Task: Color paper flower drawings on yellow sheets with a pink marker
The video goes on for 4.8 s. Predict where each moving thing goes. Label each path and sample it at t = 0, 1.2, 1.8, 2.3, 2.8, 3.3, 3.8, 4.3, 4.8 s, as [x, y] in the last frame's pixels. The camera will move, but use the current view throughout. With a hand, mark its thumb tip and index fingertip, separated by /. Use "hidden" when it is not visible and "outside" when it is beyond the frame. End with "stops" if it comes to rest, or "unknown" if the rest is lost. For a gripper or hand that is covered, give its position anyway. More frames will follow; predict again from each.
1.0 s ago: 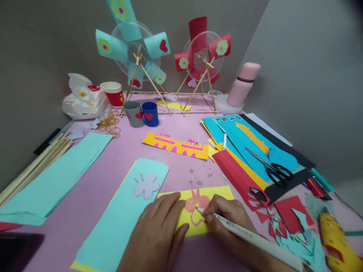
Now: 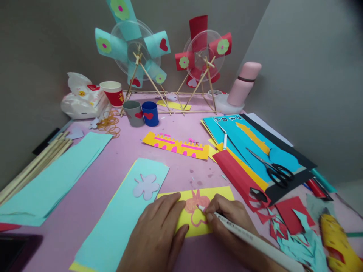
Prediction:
white-barreled pink marker: [251, 238] [256, 242] [250, 244] [251, 245] [249, 247] [251, 246] [253, 245] [257, 243] [256, 243]
right hand: [210, 214]/[209, 223] [214, 218]/[214, 228] [210, 220]/[207, 229] [209, 221]/[208, 232] [208, 221]/[207, 234] [210, 223]/[210, 240] [211, 225]/[211, 240] [213, 225]/[213, 236] [212, 223]/[214, 237]

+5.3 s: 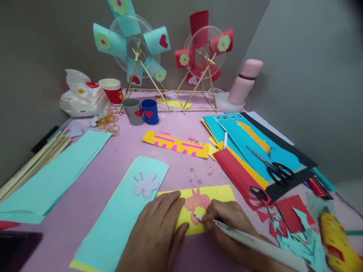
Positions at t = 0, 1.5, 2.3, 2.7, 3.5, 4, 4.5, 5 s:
white-barreled pink marker: [251, 242] [252, 241] [257, 240] [254, 239] [254, 240] [257, 238] [268, 238] [264, 237]
right hand: [209, 219]/[209, 231] [211, 218]/[211, 232] [214, 220]/[216, 234] [213, 219]/[213, 228] [213, 216]/[212, 226] [214, 220]/[217, 234] [221, 216]/[222, 226] [219, 214]/[221, 224]

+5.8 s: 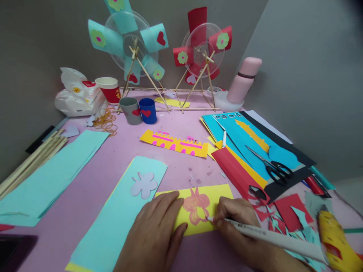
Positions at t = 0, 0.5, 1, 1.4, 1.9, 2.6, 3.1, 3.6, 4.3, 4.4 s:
white-barreled pink marker: [266, 236] [261, 235] [265, 234] [265, 232] [262, 232] [259, 232] [263, 234] [261, 235] [256, 236] [256, 236]
right hand: [221, 220]/[224, 230] [220, 224]/[221, 234] [221, 218]/[224, 229] [222, 217]/[223, 226] [219, 213]/[222, 222] [217, 212]/[219, 221] [220, 216]/[222, 228] [220, 223]/[221, 233] [216, 222]/[217, 231] [216, 220]/[217, 231]

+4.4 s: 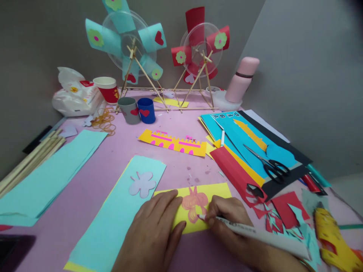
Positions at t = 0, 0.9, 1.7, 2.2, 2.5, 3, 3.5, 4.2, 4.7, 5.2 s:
white-barreled pink marker: [253, 233] [257, 232] [260, 233] [253, 235] [257, 235] [255, 233] [254, 233] [256, 237] [254, 230] [259, 237]
right hand: [214, 218]/[215, 229] [215, 212]/[217, 223] [217, 216]/[220, 227] [213, 219]/[213, 228] [215, 217]/[216, 227] [214, 212]/[215, 222] [213, 209]/[215, 221] [214, 217]/[215, 228] [211, 212]/[211, 216] [213, 216]/[216, 223]

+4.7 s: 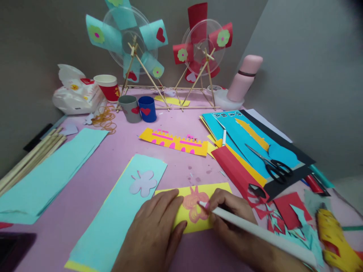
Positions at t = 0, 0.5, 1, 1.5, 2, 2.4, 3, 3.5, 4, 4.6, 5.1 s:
white-barreled pink marker: [256, 230] [261, 237] [257, 238] [251, 240] [251, 240] [251, 239] [252, 236] [254, 235] [255, 232] [254, 236] [256, 235]
right hand: [212, 212]/[212, 216] [214, 216]/[217, 223] [214, 215]/[213, 223] [212, 217]/[208, 223] [211, 215]/[208, 224] [213, 216]/[210, 224] [213, 215]/[210, 223] [213, 216]/[212, 223] [215, 221]/[217, 231] [213, 215]/[211, 222] [214, 213]/[213, 222]

